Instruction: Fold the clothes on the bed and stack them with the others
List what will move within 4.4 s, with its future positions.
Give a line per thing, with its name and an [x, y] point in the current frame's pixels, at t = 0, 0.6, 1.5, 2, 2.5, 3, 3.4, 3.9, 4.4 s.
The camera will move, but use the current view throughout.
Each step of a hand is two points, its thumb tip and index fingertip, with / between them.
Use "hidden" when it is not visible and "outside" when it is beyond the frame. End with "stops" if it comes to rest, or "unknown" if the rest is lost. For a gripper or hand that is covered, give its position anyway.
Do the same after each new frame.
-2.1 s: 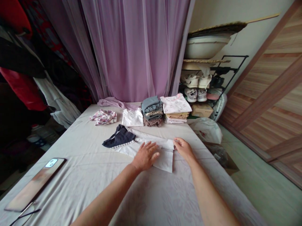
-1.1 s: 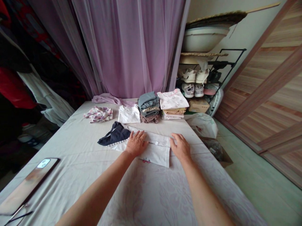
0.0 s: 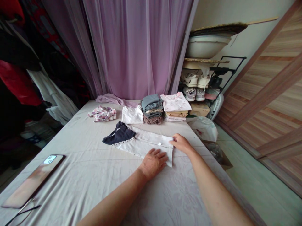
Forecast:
white printed shirt with navy trim: [139, 144] [135, 140] [123, 140] [123, 139] [123, 138] [124, 135] [127, 140] stops
left hand: [166, 165]/[169, 161] [155, 145]/[160, 146] [111, 136]/[107, 133] [106, 138]/[104, 134] [110, 137]/[109, 140] [111, 114]/[113, 118] [109, 140]/[106, 136] [113, 136]/[113, 134] [112, 135]/[111, 130]
right hand: [169, 141]/[170, 139] [164, 128]/[162, 126] [116, 124]/[116, 122] [139, 140]/[128, 137] [136, 145]/[127, 142] [135, 134]/[131, 136] [146, 137]/[146, 140] [137, 134]/[138, 134] [142, 134]/[141, 134]

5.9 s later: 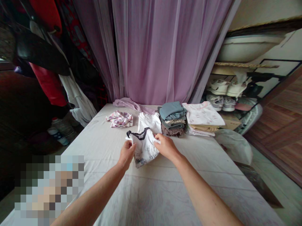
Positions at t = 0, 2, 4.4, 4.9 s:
white printed shirt with navy trim: [143, 146] [148, 124] stops
left hand: [138, 142]/[135, 144] [141, 127]/[135, 121] [141, 112]/[140, 113] [131, 105]/[131, 107]
right hand: [156, 142]/[154, 140] [161, 132]/[159, 132] stops

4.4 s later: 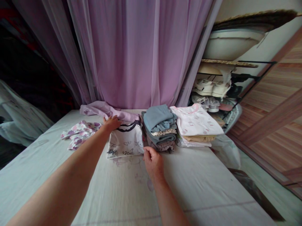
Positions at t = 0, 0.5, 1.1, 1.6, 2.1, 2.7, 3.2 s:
lilac pants: [106, 111] [107, 112] [81, 104] [87, 173] [101, 178] [101, 208] [118, 194]
left hand: [120, 121]/[120, 121] [103, 113]/[104, 116] [66, 88]/[66, 90] [115, 181]/[123, 170] [75, 213]/[79, 188] outside outside
right hand: [145, 150]/[142, 149] [145, 149]/[142, 149] [145, 150]/[142, 150] [142, 168]/[137, 166] [164, 179]/[159, 168] outside/[134, 223] outside/[166, 212]

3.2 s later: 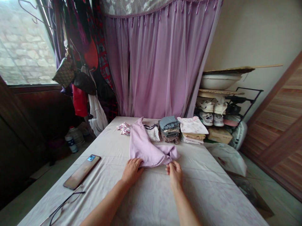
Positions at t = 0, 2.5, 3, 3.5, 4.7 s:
lilac pants: [149, 149] [163, 139] [162, 128] [158, 161] [156, 148]
right hand: [170, 161]/[170, 162] [179, 118]/[176, 115] [197, 120]/[196, 116] [191, 161]/[191, 159] [185, 160]/[182, 158]

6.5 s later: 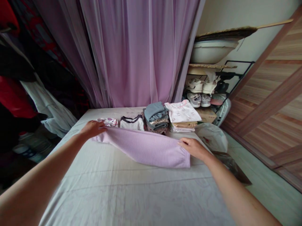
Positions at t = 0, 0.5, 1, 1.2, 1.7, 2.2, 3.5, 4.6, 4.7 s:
lilac pants: [144, 148] [144, 157] [146, 163] [148, 163] [144, 160] stops
left hand: [105, 129]/[104, 128] [93, 165]/[100, 157] [89, 177]/[102, 168] [88, 176]/[98, 165] [89, 159]/[88, 154] [88, 157]/[87, 153] [109, 177]/[110, 166] [95, 175]/[92, 167] [95, 175]/[92, 167]
right hand: [178, 142]/[180, 147] [196, 165]/[189, 164] [199, 173]/[193, 174] [203, 164]/[197, 157] [195, 152]/[195, 154] [196, 156]/[197, 156] [167, 180]/[167, 170] [173, 182]/[168, 173] [173, 182]/[168, 173]

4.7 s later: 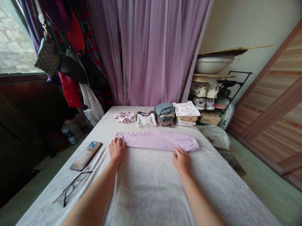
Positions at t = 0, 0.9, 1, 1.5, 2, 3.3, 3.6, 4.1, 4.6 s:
left hand: [124, 143]/[121, 139] [122, 137]/[121, 138] [123, 138]/[122, 141] [123, 139]/[121, 136] [125, 141]/[125, 140] [121, 136]/[119, 134] [120, 137]/[118, 132] [146, 147]/[148, 140] [148, 145]/[150, 145]

